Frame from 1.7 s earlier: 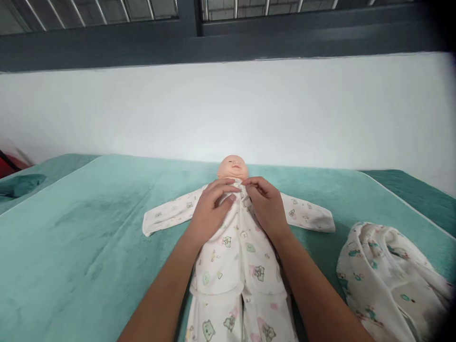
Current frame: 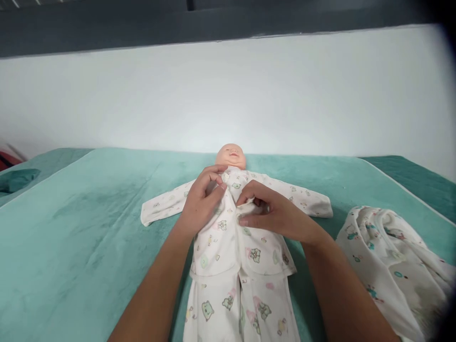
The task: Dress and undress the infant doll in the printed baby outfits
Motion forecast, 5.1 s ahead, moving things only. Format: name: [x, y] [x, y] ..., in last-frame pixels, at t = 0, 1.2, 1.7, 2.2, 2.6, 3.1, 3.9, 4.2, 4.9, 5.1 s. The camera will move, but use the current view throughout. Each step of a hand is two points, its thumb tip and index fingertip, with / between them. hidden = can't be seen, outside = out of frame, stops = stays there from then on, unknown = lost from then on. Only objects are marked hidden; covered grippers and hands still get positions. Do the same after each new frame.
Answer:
infant doll: [234, 199] [234, 199] [234, 199] [234, 199] [234, 199] [234, 199] [234, 199] [234, 199] [225, 202] [225, 203]
bear-print baby shirt: [239, 230] [239, 231] [239, 232] [240, 230] [240, 230] [251, 231] [274, 222] [283, 224] [275, 194] [274, 197]
left hand: [224, 184]/[223, 189] [236, 214]/[236, 211] [239, 214]/[232, 213] [236, 212]/[225, 215] [241, 213]/[225, 217] [217, 185]/[203, 199] [197, 183]/[208, 174] [194, 182]/[199, 185] [186, 183]/[189, 191] [186, 183]/[190, 187]
right hand: [240, 220]/[241, 208] [240, 211]/[239, 204] [241, 206]/[242, 203] [245, 204]/[248, 201] [242, 205]/[245, 201] [257, 185]/[252, 197] [251, 186]/[245, 175] [260, 174]/[259, 185] [197, 194]/[196, 193] [198, 196]/[196, 193]

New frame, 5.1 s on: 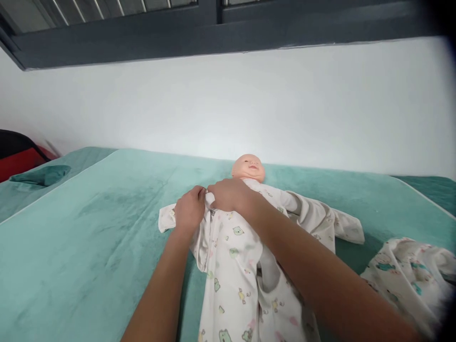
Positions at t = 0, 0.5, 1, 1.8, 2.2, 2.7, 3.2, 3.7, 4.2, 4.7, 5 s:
infant doll: [246, 217] [267, 214] [251, 222] [273, 224] [256, 217] [252, 215] [244, 216] [237, 212] [247, 220] stops
bear-print baby shirt: [299, 215] [215, 232] [304, 220] [315, 232] [320, 238] [311, 236] [309, 241] [305, 239] [328, 260] stops
left hand: [203, 190]/[206, 194] [200, 189]/[204, 193] [164, 188]/[170, 183] [270, 181]/[276, 180] [298, 208]/[301, 200] [281, 192]/[286, 188] [273, 188]/[278, 185] [261, 182]/[269, 178] [276, 183]/[281, 177] [226, 192]/[225, 190] [227, 195]/[226, 202]
right hand: [216, 205]/[213, 201] [240, 183]/[233, 181] [218, 194]/[217, 197] [312, 199]/[302, 186] [311, 196]/[303, 188] [316, 203]/[304, 201] [333, 193]/[330, 184] [315, 211]/[301, 203] [314, 189]/[308, 183] [260, 202]/[261, 192] [263, 200]/[265, 202]

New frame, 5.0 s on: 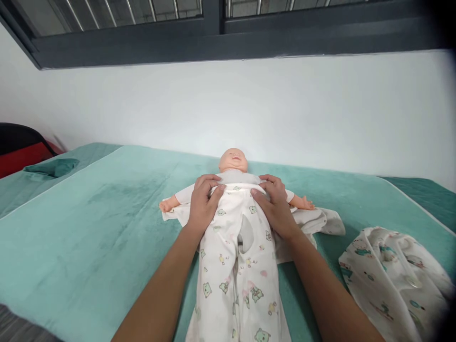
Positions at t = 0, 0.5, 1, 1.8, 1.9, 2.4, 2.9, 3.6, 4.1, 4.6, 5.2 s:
bear-print baby pants: [237, 263] [238, 264] [240, 268] [241, 271] [240, 271] [243, 269] [243, 276] [238, 286] [244, 296] outside hidden
left hand: [222, 186]/[221, 192] [217, 188]/[201, 201] [221, 218]/[215, 208] [218, 237]/[216, 214] [218, 245]/[213, 222] [215, 245]/[211, 228] [205, 264]/[199, 270] outside/[211, 295] outside/[239, 319] unknown
right hand: [254, 191]/[256, 193] [269, 187]/[284, 204] [260, 223]/[262, 212] [264, 240]/[265, 220] [264, 242]/[267, 226] [275, 244]/[272, 245] [275, 275]/[279, 285] outside/[271, 315] outside/[256, 319] unknown

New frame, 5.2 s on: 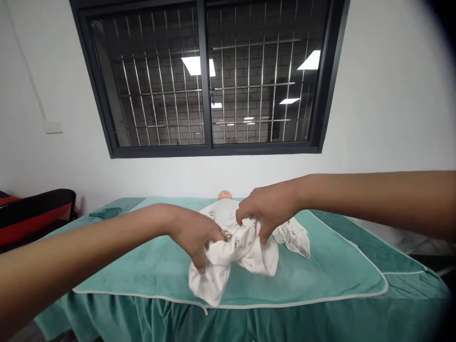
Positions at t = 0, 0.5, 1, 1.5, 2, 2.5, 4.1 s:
bear-print baby pants: [232, 255] [241, 261] [237, 233] [232, 220] [211, 210] [204, 253] [207, 248]
left hand: [204, 273]/[220, 262] [248, 226]/[248, 236] [235, 199]/[236, 201] [216, 180]/[207, 183] [215, 183]/[206, 172] [212, 219]/[215, 213] unknown
right hand: [263, 246]/[244, 229] [244, 218]/[242, 218] [243, 196]/[246, 188] [244, 174]/[251, 174] [215, 166]/[212, 172] [220, 200]/[221, 198] unknown

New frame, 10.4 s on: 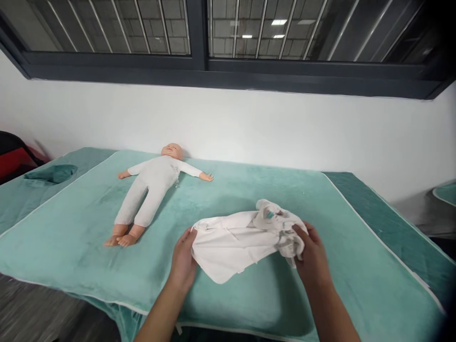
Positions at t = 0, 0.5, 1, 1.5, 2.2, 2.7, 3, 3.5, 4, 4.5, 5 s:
teal-print baby shirt: [235, 245] [246, 254] [251, 254] [246, 259] [226, 235] [244, 217] [237, 215] [229, 213] [231, 204] [233, 201] [232, 205]
teal-print baby pants: [284, 229] [308, 241] [330, 252] [334, 256] stops
left hand: [200, 229]/[202, 226] [187, 232]/[186, 230] [202, 230]/[202, 220] [220, 233]/[224, 225] [195, 215]/[195, 219] [169, 188]/[171, 183] [192, 180]/[185, 181] [213, 198]/[216, 194] [219, 186]/[214, 176] [222, 185]/[217, 173] [225, 191]/[225, 190]

